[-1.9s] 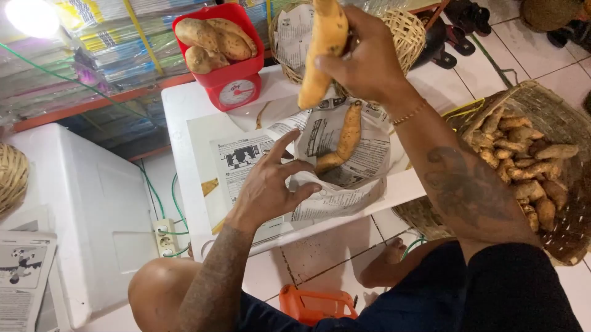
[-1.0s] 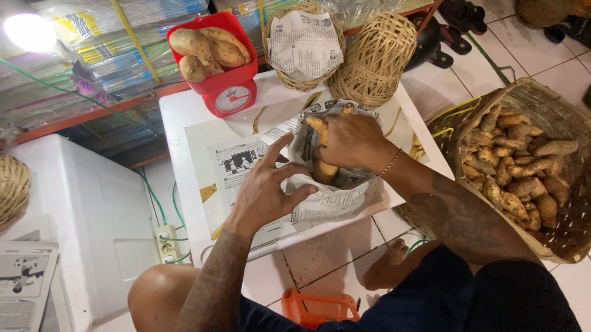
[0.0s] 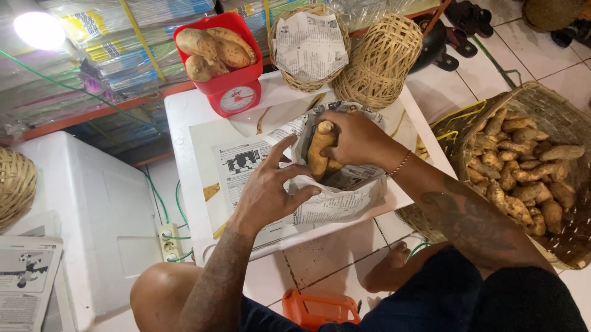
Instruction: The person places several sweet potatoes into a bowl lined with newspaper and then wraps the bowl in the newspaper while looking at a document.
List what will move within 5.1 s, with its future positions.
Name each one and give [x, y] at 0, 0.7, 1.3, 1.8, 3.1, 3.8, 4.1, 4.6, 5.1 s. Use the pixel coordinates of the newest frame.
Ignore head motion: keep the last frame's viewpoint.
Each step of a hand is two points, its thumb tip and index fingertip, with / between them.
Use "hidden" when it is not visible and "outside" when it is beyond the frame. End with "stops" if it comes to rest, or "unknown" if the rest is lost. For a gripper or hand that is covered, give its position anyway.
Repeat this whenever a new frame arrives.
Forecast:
long orange sweet potato: [320, 150] [349, 112] [355, 125] [324, 163] [324, 137] [330, 139] [336, 150] [345, 166] [346, 163]
right hand: [321, 156]/[317, 124] [336, 110]/[341, 81] [329, 153]/[323, 156] [324, 153]/[332, 155] [335, 139]/[316, 110] [324, 119]/[326, 106] [328, 130]/[333, 118] [357, 159]/[357, 147] [366, 157]/[358, 134]

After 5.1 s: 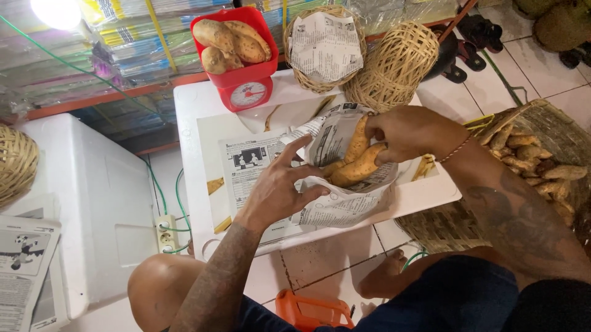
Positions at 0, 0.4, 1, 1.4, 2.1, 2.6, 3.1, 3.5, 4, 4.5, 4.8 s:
thick pale sweet potato: [213, 34] [213, 34] [213, 34] [213, 34] [213, 34] [206, 31] [258, 8] [343, 88] [335, 168] [328, 154] [326, 157]
left hand: [330, 191]/[324, 176] [327, 188]/[323, 172] [325, 189]/[318, 169] [324, 189]/[317, 169] [326, 182]/[318, 170] [322, 181]/[320, 171] [327, 183]/[320, 170] [328, 183]/[322, 170] [332, 188]/[322, 171] stops
right hand: [379, 163]/[371, 140] [372, 171]/[365, 156] [376, 169]/[369, 155] [366, 164]/[365, 153] [254, 45]/[262, 47] [203, 39]/[217, 20] [266, 3]/[263, 5] [339, 104]/[333, 94] [347, 180]/[348, 166] [333, 162]/[339, 160] [325, 162]/[340, 155]

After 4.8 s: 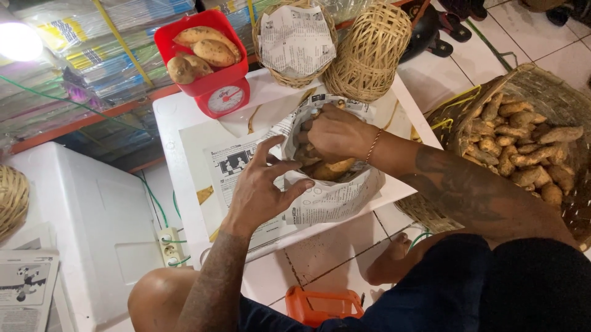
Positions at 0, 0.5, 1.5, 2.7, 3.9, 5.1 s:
right hand: [307, 155]/[321, 146] [318, 146]/[323, 143] [316, 135]/[322, 138] [312, 143]/[318, 152] [311, 142]/[318, 152] [169, 67]/[169, 44]

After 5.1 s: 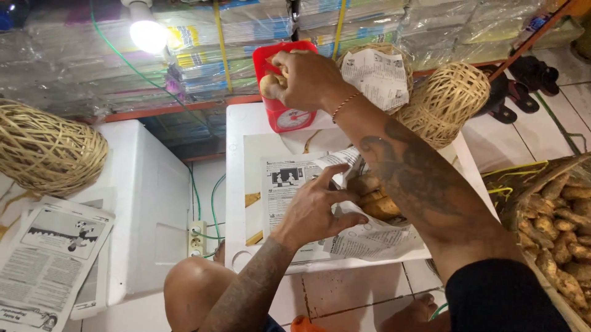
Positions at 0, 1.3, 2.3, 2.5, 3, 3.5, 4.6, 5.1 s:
small knobby sweet potato: [273, 85] [307, 80] [375, 192] [369, 198] stops
right hand: [270, 83]/[272, 64] [299, 93]/[315, 72] [393, 199]/[372, 183] [374, 212]/[375, 199] [367, 209]/[372, 196] [371, 211]/[374, 195] [340, 110]/[339, 104] [297, 92]/[300, 64]

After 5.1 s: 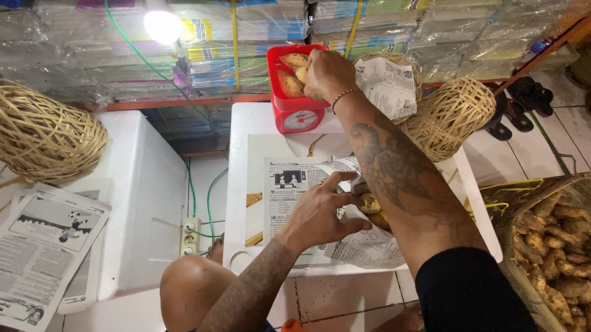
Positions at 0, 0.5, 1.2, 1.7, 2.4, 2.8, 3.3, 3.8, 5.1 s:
plump oval sweet potato: [304, 74] [304, 70] [332, 48] [390, 168] [374, 182] stops
right hand: [308, 93]/[313, 65] [311, 86]/[313, 68] [321, 57]/[329, 45] [398, 184]/[380, 158] [384, 186]/[376, 172] [382, 185]/[382, 174] [384, 185]/[383, 174] [386, 168]/[399, 169] [315, 82]/[319, 53]

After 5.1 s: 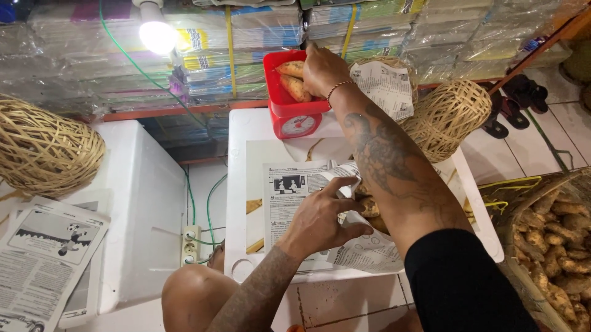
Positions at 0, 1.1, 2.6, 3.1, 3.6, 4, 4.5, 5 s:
curved tapered sweet potato: [295, 69] [332, 51] [380, 223] stops
small smooth sweet potato: [295, 88] [295, 88] [295, 88] [295, 88] [295, 88] [295, 88] [289, 85] [288, 76]
right hand: [309, 87]/[311, 57] [341, 68]/[344, 50] [403, 234]/[395, 221] [392, 223]/[381, 211] [394, 210]/[390, 207] [385, 180]/[376, 164] [284, 92]/[295, 74] [290, 94]/[293, 70]

